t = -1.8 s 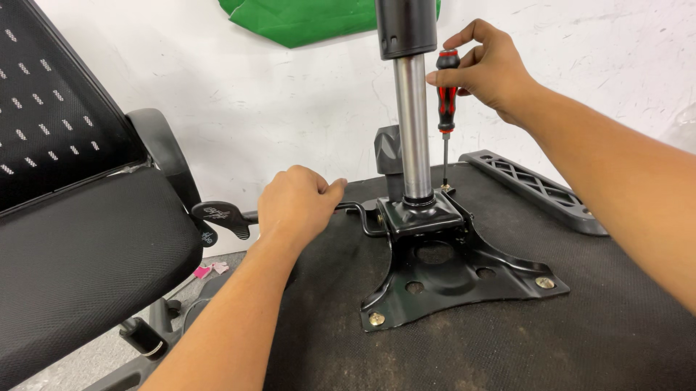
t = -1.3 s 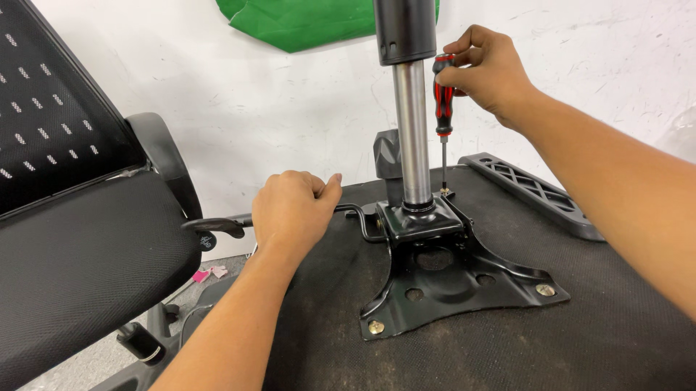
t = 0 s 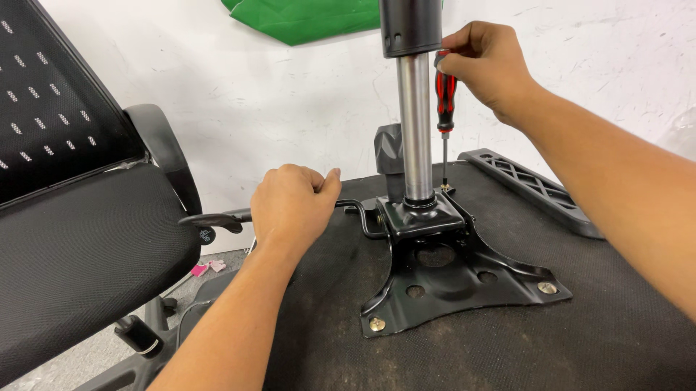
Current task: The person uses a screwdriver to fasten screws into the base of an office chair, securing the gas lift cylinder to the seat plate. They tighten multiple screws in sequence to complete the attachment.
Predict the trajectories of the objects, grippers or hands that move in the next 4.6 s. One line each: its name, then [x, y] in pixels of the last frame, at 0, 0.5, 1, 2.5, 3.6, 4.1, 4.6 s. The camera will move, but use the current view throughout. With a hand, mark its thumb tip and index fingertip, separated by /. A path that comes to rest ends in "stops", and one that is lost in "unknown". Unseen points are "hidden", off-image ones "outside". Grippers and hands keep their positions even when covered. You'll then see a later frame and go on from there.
right hand: [442, 66]/[444, 51] [437, 66]/[440, 56] [434, 68]/[437, 59] [434, 72]/[448, 55] [428, 74]/[442, 63] stops

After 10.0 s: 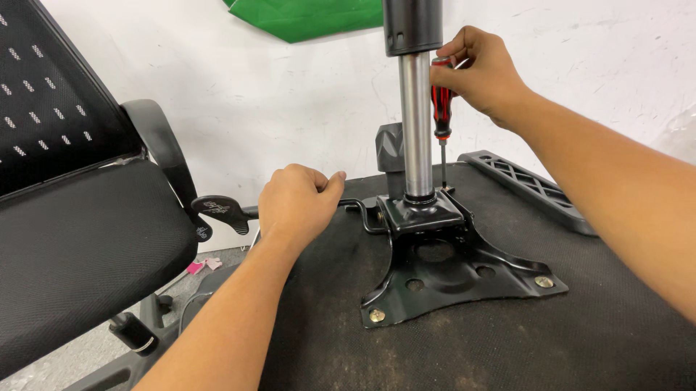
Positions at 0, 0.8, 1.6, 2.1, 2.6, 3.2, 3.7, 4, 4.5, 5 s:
red and black screwdriver: [442, 113] [442, 115] [444, 114] [442, 113] [440, 113] [439, 116] [439, 116] [439, 118] [440, 119] [487, 97]
left hand: [340, 177]/[330, 201] [341, 178]/[330, 204] [341, 177]/[330, 202] [340, 178]/[329, 204] [340, 178]/[329, 204] [340, 178]/[329, 205] [340, 178]/[329, 203] [340, 179]/[329, 205] [339, 175]/[329, 204] [311, 132]/[327, 163]
right hand: [433, 76]/[442, 61] [433, 79]/[443, 64] [438, 76]/[443, 59] [437, 79]/[443, 62] [435, 79]/[443, 62] [433, 87]/[437, 62] [431, 93]/[438, 64] [435, 92]/[440, 66] [430, 86]/[449, 58] [493, 65]/[513, 32]

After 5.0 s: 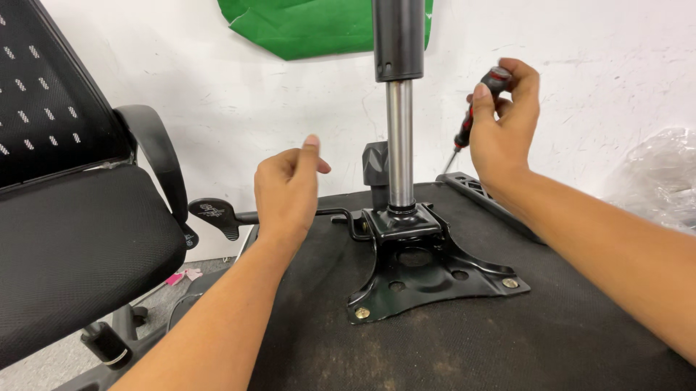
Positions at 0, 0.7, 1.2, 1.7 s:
red and black screwdriver: [470, 117] [477, 189] [479, 192] [510, 210]
brass screw: hidden [308, 177] [332, 175] [399, 175]
left hand: [307, 142]/[321, 172] [304, 173]/[297, 157] [334, 181]/[329, 166] [390, 173]/[401, 166]
right hand: [475, 88]/[493, 61] [409, 169]/[421, 170] [402, 176]/[415, 172] [414, 206]/[446, 210]

